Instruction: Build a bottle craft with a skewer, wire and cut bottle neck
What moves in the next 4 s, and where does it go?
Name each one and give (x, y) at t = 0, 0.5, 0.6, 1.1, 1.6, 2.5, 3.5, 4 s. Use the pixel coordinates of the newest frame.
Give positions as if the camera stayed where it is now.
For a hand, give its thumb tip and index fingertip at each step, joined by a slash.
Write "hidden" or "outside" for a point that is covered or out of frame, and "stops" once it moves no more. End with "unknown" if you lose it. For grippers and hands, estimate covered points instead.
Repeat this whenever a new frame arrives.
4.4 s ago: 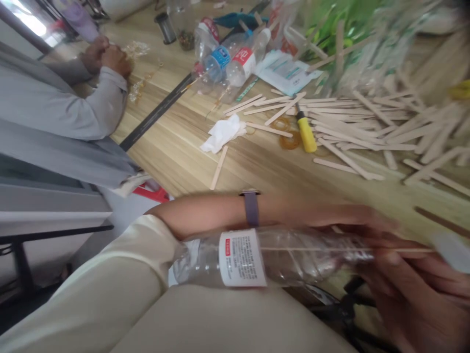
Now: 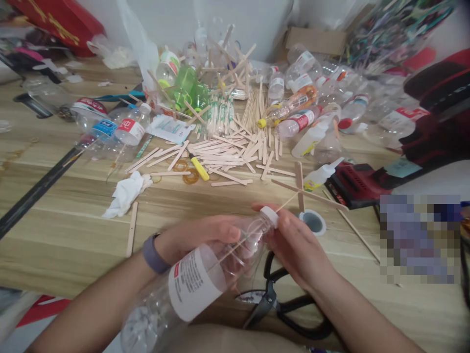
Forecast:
clear red-labelled bottle with skewer and stick propeller: (202, 277) (208, 245) (208, 242) (212, 269) (226, 248) (224, 251) (205, 278) (204, 274)
left hand: (248, 236)/(264, 241) (221, 192)/(241, 180) (217, 187)/(239, 178) (252, 222)/(276, 229) (239, 208)/(270, 218) (238, 207)/(265, 231) (239, 228)/(273, 210) (232, 219)/(264, 205)
right hand: (281, 217)/(256, 211) (255, 232)/(238, 225) (252, 236)/(234, 225) (274, 202)/(269, 196) (262, 205)/(269, 198) unknown

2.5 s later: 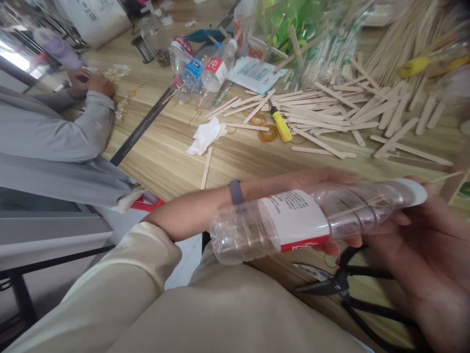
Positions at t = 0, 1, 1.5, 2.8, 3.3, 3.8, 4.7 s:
clear red-labelled bottle with skewer and stick propeller: (307, 218) (306, 231) (298, 228) (272, 176) (262, 172) (268, 175) (298, 226)
left hand: (344, 178)/(413, 215) (410, 191)/(448, 193) (372, 181)/(408, 184) (303, 88)/(362, 96) (281, 81)/(339, 84) (299, 89)/(363, 96) (348, 168)/(397, 220)

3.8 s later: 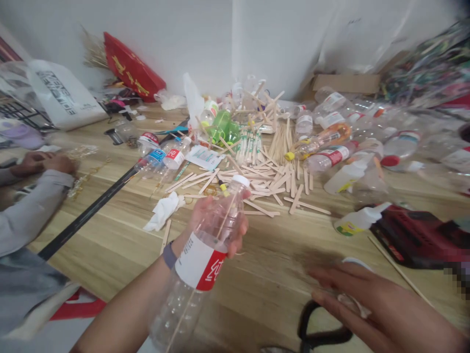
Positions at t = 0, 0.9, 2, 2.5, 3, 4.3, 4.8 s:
clear red-labelled bottle with skewer and stick propeller: (200, 261) (227, 309) (225, 316) (227, 319) (228, 298) outside outside
left hand: (212, 194)/(248, 195) (254, 243)/(292, 280) (265, 265)/(307, 316) (277, 286)/(303, 310) (251, 228)/(279, 244) (290, 326)/outside (274, 346)/outside
right hand: (316, 288)/(305, 278) (308, 268)/(293, 220) (321, 297)/(317, 236) (317, 304)/(312, 230) (342, 245)/(334, 239) outside/(383, 258) unknown

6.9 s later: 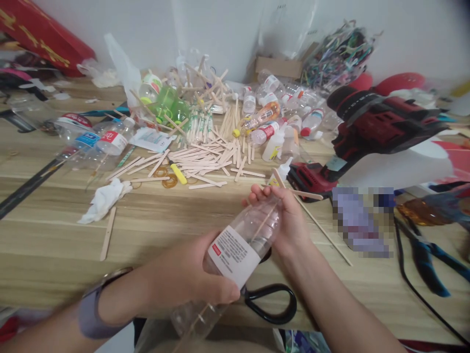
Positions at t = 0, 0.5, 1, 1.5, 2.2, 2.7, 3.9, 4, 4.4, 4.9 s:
clear red-labelled bottle with skewer and stick propeller: (234, 258) (234, 260) (226, 231) (193, 214) (190, 188) (193, 194) (208, 189) stops
right hand: (272, 185)/(270, 192) (277, 187)/(277, 197) (289, 183)/(240, 185) (234, 203)/(229, 219) (230, 220)/(230, 234) (247, 220)/(246, 226) (210, 252)/(205, 259) (210, 253)/(205, 260) (208, 254)/(203, 259) (215, 244)/(204, 226)

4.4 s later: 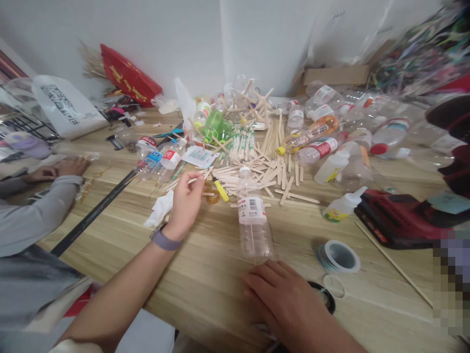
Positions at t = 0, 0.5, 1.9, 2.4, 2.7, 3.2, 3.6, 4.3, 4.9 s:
clear red-labelled bottle with skewer and stick propeller: (252, 213) (252, 213) (258, 212) (256, 208) (255, 206) (271, 204) (273, 200) (279, 194) (269, 190)
yellow rubber band: (203, 182) hidden hidden hidden (260, 270) (264, 275) (264, 265) (273, 259) (266, 257)
left hand: (203, 178)/(202, 179) (224, 208)/(219, 214) (259, 286)/(263, 277) (264, 291)/(260, 283) (259, 269)/(258, 281) (258, 281)/(256, 292) (238, 264)/(248, 267) (237, 250)/(250, 252) (266, 260)/(255, 272)
right hand: (251, 287)/(245, 291) (264, 281)/(252, 258) (265, 290)/(260, 299) (258, 279)/(247, 260) (252, 278)/(242, 264) (261, 261)/(259, 266) (259, 261)/(262, 267) (267, 251)/(270, 261) (264, 257)/(268, 270)

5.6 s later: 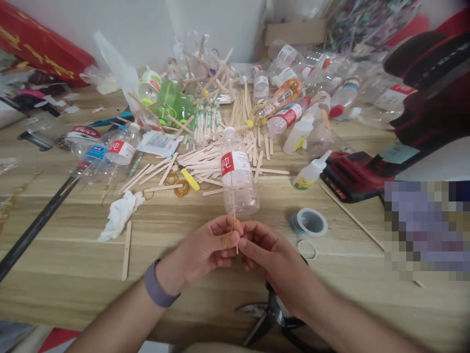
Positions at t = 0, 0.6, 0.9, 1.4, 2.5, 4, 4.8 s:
clear red-labelled bottle with skewer and stick propeller: (237, 172) (234, 173) (226, 174) (229, 173) (242, 180) (217, 172) (199, 178)
yellow rubber band: (236, 228) (239, 232) (238, 232) (243, 241) (244, 236) (237, 246) (238, 235)
left hand: (245, 233)/(232, 238) (245, 225)/(235, 238) (241, 219)/(235, 236) (239, 222)/(234, 237) (244, 234)/(238, 261) (239, 250)/(241, 253) (241, 234)/(232, 239)
right hand: (235, 236)/(234, 235) (242, 247)/(248, 258) (255, 239)/(257, 262) (241, 254)/(234, 263) (231, 240)/(244, 253) (230, 249)/(240, 265) (237, 239)/(244, 253)

